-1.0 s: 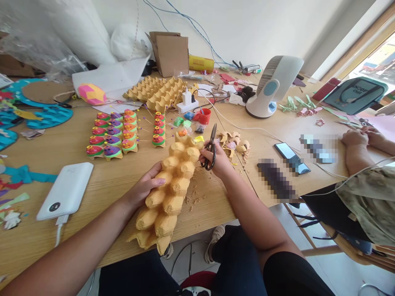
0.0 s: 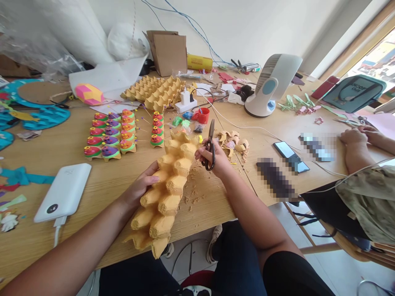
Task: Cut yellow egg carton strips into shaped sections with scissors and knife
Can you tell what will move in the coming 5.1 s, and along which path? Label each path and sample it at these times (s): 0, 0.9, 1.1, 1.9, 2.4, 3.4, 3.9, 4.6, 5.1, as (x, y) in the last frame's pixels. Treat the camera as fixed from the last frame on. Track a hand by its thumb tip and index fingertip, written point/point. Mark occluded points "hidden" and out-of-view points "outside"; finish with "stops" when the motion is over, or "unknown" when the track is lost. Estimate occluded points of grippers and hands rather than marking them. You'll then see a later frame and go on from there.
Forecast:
black-handled scissors: (210, 146) (209, 146) (209, 146) (211, 145) (211, 145) (203, 156) (207, 149) (203, 173) (208, 169)
right hand: (197, 149)/(203, 144) (197, 152)/(202, 144) (197, 150)/(202, 144) (198, 149)/(205, 142) (199, 148)/(205, 142) (190, 151)/(197, 152) (202, 144)/(200, 144) (192, 166)/(197, 163) (193, 165)/(204, 160)

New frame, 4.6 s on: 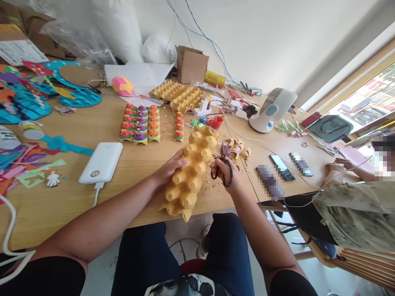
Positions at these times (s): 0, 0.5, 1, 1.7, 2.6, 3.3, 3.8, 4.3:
yellow egg carton strip: (191, 172) (193, 176) (192, 176) (193, 170) (181, 153) (193, 164) (195, 165) (202, 168)
black-handled scissors: (222, 164) (226, 163) (225, 162) (229, 175) (232, 190) (248, 174) (251, 160) (254, 147)
left hand: (188, 161)/(194, 149) (191, 168)/(197, 154) (191, 167)/(197, 154) (188, 159)/(195, 148) (179, 165)/(170, 143) (170, 173)/(182, 166) (177, 173)/(193, 172) (199, 177)/(208, 174)
right hand: (217, 157)/(216, 158) (215, 158)/(222, 156) (216, 159)/(221, 156) (222, 172)/(222, 170) (227, 188)/(223, 184) (238, 173)/(240, 166) unknown

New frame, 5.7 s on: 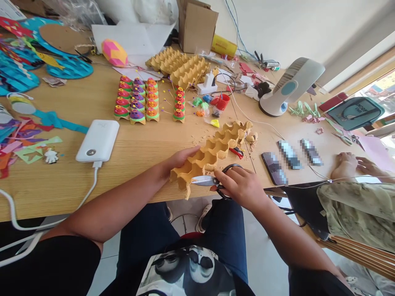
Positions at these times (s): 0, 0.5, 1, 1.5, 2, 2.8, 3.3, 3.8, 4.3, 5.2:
yellow egg carton strip: (210, 155) (210, 155) (210, 152) (192, 117) (180, 109) (171, 99) (184, 110) (186, 113) (188, 116) (192, 117)
black-handled scissors: (215, 181) (210, 180) (228, 184) (220, 196) (214, 186) (216, 178) (221, 177) (216, 176) (215, 171) (216, 168)
left hand: (201, 148)/(212, 155) (203, 149)/(213, 157) (202, 144)/(212, 151) (180, 133)/(183, 121) (173, 133)/(194, 133) (163, 133)/(188, 129) (169, 132)/(184, 130) unknown
right hand: (214, 185)/(215, 173) (208, 185)/(211, 173) (218, 187)/(222, 180) (213, 197)/(216, 192) (207, 188)/(213, 182) (210, 178)/(213, 176) (212, 180)/(218, 174) (210, 177)/(216, 172) (210, 172)/(216, 168) (209, 172)/(215, 164)

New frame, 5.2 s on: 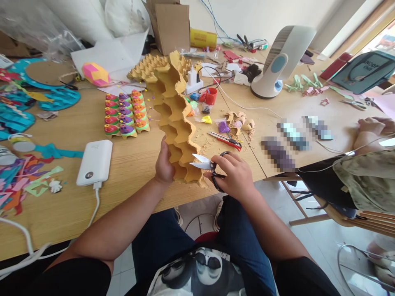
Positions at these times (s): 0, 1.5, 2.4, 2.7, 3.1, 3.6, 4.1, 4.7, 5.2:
yellow egg carton strip: (176, 119) (186, 131) (187, 132) (188, 130) (185, 129) (183, 129) (190, 136) (190, 138) (195, 146)
black-handled scissors: (211, 166) (212, 162) (210, 160) (216, 154) (222, 162) (225, 155) (215, 149) (214, 147) (228, 139)
left hand: (163, 138)/(172, 132) (173, 138)/(183, 138) (175, 139)/(187, 139) (173, 139)/(181, 134) (170, 138)/(182, 136) (172, 138)/(173, 129) (177, 140)/(183, 135) (179, 139)/(187, 137) (185, 142)/(193, 138)
right hand: (204, 171)/(210, 162) (203, 166)/(209, 160) (201, 162)/(208, 159) (207, 156)/(214, 156) (210, 163)/(215, 156) (219, 159)/(223, 150) (209, 153)/(212, 145) (207, 149)/(211, 144) (219, 143)/(223, 133)

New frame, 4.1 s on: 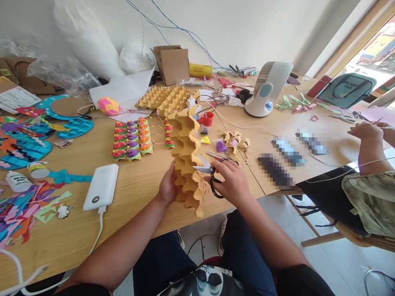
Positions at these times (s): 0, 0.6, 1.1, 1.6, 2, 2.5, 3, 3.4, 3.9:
yellow egg carton strip: (188, 159) (188, 161) (194, 168) (197, 171) (196, 171) (195, 178) (193, 181) stops
black-handled scissors: (212, 171) (211, 168) (223, 161) (239, 157) (227, 153) (233, 145) (237, 144) stops
left hand: (176, 163)/(182, 157) (179, 162)/(186, 159) (184, 164)/(191, 160) (187, 167)/(195, 163) (186, 167)/(194, 163) (189, 170)/(197, 175) (190, 171)/(198, 174) stops
right hand: (206, 174)/(208, 167) (204, 171)/(208, 165) (214, 165)/(218, 155) (226, 157)/(227, 151) (215, 153)/(220, 148) (234, 144)/(232, 138) (241, 138)/(237, 137) (241, 142)/(238, 141) (239, 143)/(237, 141)

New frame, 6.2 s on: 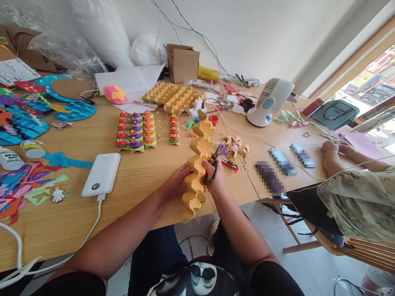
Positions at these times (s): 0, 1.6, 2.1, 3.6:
yellow egg carton strip: (199, 164) (196, 166) (243, 158) (258, 165)
black-handled scissors: (212, 164) (220, 181) (268, 178) (284, 187)
left hand: (194, 167)/(204, 159) (194, 164)/(201, 162) (200, 158)/(196, 147) (224, 172)/(226, 160)
right hand: (202, 160)/(208, 155) (208, 184)/(213, 175) (254, 178)/(258, 173) (270, 184)/(273, 179)

